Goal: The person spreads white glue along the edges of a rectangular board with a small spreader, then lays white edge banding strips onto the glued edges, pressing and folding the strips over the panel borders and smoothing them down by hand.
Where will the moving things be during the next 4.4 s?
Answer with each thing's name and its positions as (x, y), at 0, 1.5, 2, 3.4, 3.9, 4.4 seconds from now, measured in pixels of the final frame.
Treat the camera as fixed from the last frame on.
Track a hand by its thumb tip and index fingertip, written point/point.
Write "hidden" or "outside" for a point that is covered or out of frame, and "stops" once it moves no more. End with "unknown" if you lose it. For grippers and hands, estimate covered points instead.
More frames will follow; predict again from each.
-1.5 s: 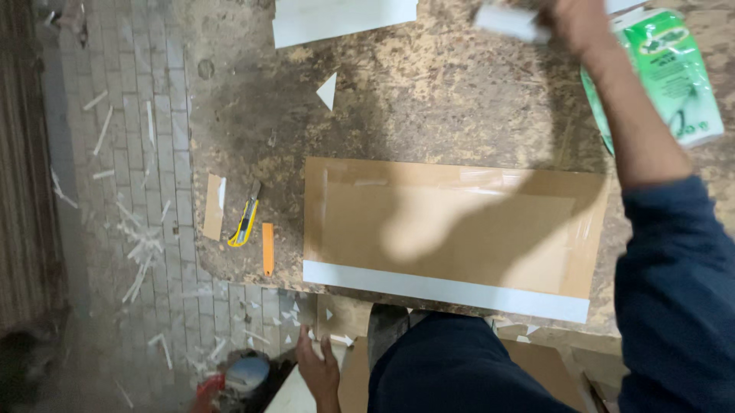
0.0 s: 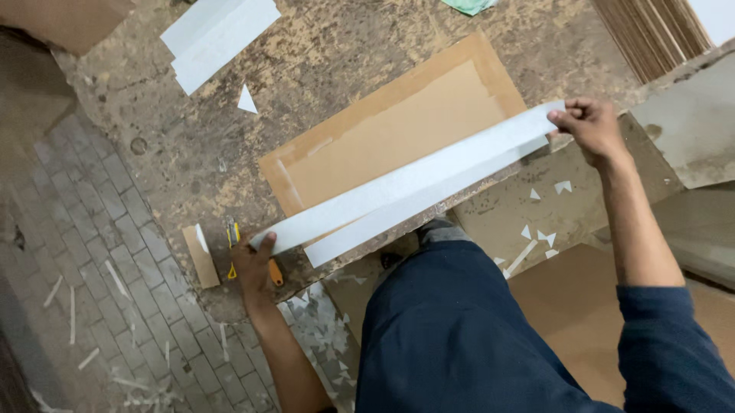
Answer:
long white edge banding strip: (408, 181) (402, 144) (414, 141) (419, 133) (405, 139) (401, 136)
left hand: (273, 233)/(268, 231) (267, 175)/(262, 180) (270, 180)/(266, 182) (267, 178)/(259, 178) stops
right hand: (550, 111)/(551, 107) (485, 45)/(486, 40) (489, 49)/(490, 41) (485, 55)/(483, 47) (480, 41)/(479, 34) (478, 39)/(482, 22)

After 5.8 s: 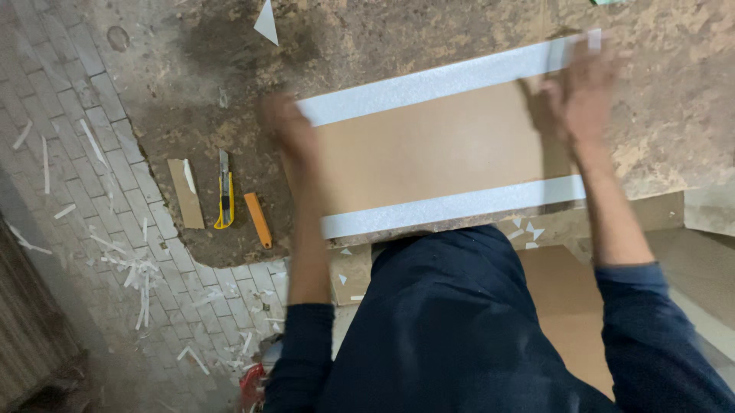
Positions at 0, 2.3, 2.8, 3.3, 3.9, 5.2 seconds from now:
plastic-wrapped brown board: hidden outside outside outside (527, 122) (514, 126)
left hand: (303, 101)/(296, 86) (274, 163)/(267, 158) (289, 174)/(283, 167) (279, 165)/(268, 155) (271, 156)/(260, 144) (267, 158)/(255, 147)

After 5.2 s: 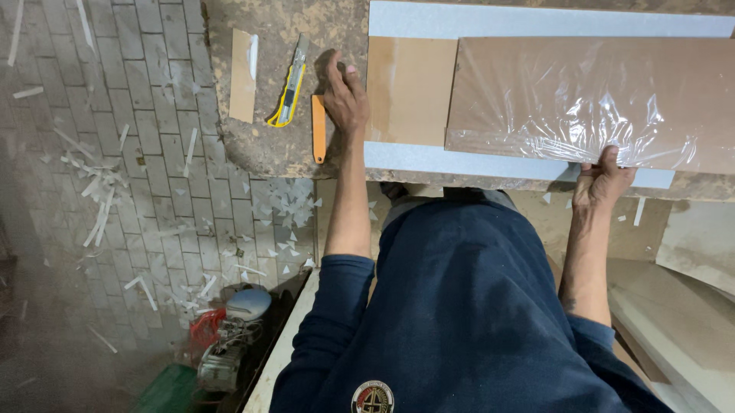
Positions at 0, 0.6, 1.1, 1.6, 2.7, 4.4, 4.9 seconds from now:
left hand: (347, 59)/(335, 44) (348, 58)/(335, 43) (348, 59)/(335, 43) (348, 60)/(335, 43) (348, 58)/(334, 43) (353, 69)/(338, 59) (360, 86)/(343, 77)

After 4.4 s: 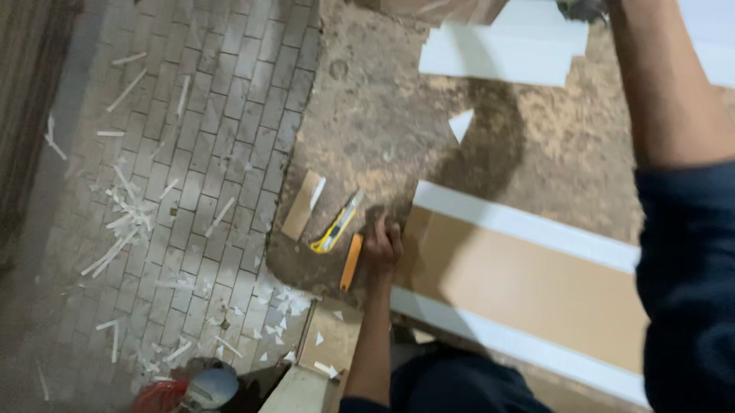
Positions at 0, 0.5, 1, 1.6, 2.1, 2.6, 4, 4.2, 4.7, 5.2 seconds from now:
short white edge banding strip: (494, 63) (494, 63) (494, 63) (494, 63) (494, 63) (494, 63) (494, 63) (494, 63) (487, 66) (485, 98)
left hand: (395, 222)/(385, 210) (397, 235)/(385, 223) (397, 228)/(382, 216) (403, 243)/(397, 222) (407, 254)/(395, 224) (409, 260)/(395, 230) outside/(359, 403) outside/(365, 405) (375, 412)/(358, 399) (383, 404)/(366, 392)

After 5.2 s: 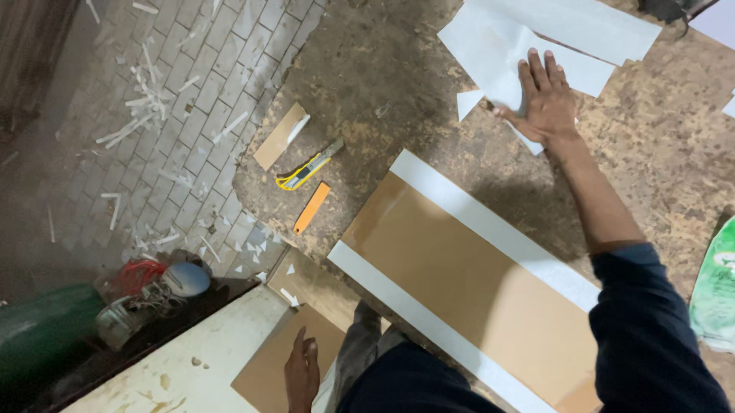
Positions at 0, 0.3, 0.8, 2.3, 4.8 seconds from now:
short white edge banding strip: (568, 21) (540, 11) (564, 12) (384, 234) (389, 206)
short white edge banding strip: (503, 78) (514, 114) stops
short white edge banding strip: (563, 63) (555, 83) stops
left hand: (313, 344)/(303, 329) (305, 351)/(294, 336) (311, 354)/(296, 341) (348, 263)/(349, 256) (347, 243)/(334, 232)
right hand: (491, 104)/(522, 56) (537, 34)/outside (548, 31)/(577, 4) (390, 183)/(398, 184) unknown

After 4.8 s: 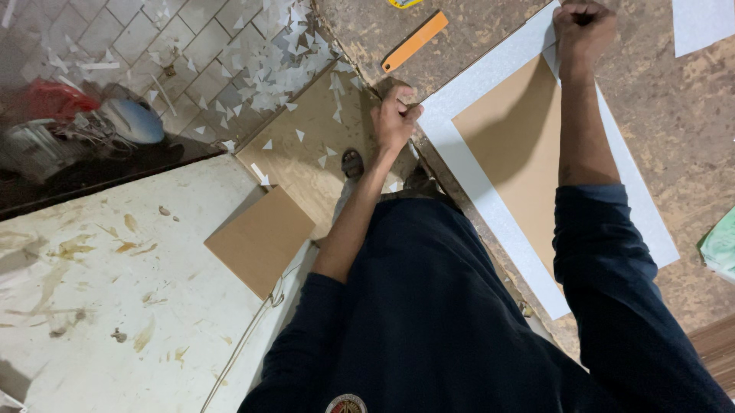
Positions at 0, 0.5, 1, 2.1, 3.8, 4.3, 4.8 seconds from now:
short white edge banding strip: (488, 69) (488, 69) (487, 67) (490, 65) (468, 66) stops
short white edge banding strip: (703, 23) (703, 23) (703, 23) (703, 23) (703, 23) (628, 90) (571, 141)
left hand: (427, 99)/(414, 81) (427, 100)/(415, 78) (426, 102)/(417, 97) (428, 99)/(419, 99) (379, 134)/(375, 135) (328, 236)/(324, 229) (431, 232)/(413, 205)

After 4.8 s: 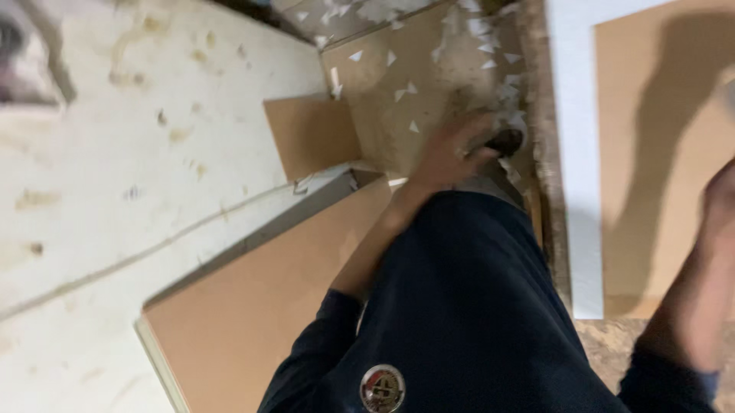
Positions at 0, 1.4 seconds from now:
short white edge banding strip: (728, 98) (613, 303)
left hand: (495, 151)/(492, 114) (531, 286)/(540, 278)
right hand: (697, 144)/(703, 142) (714, 308)/(718, 308)

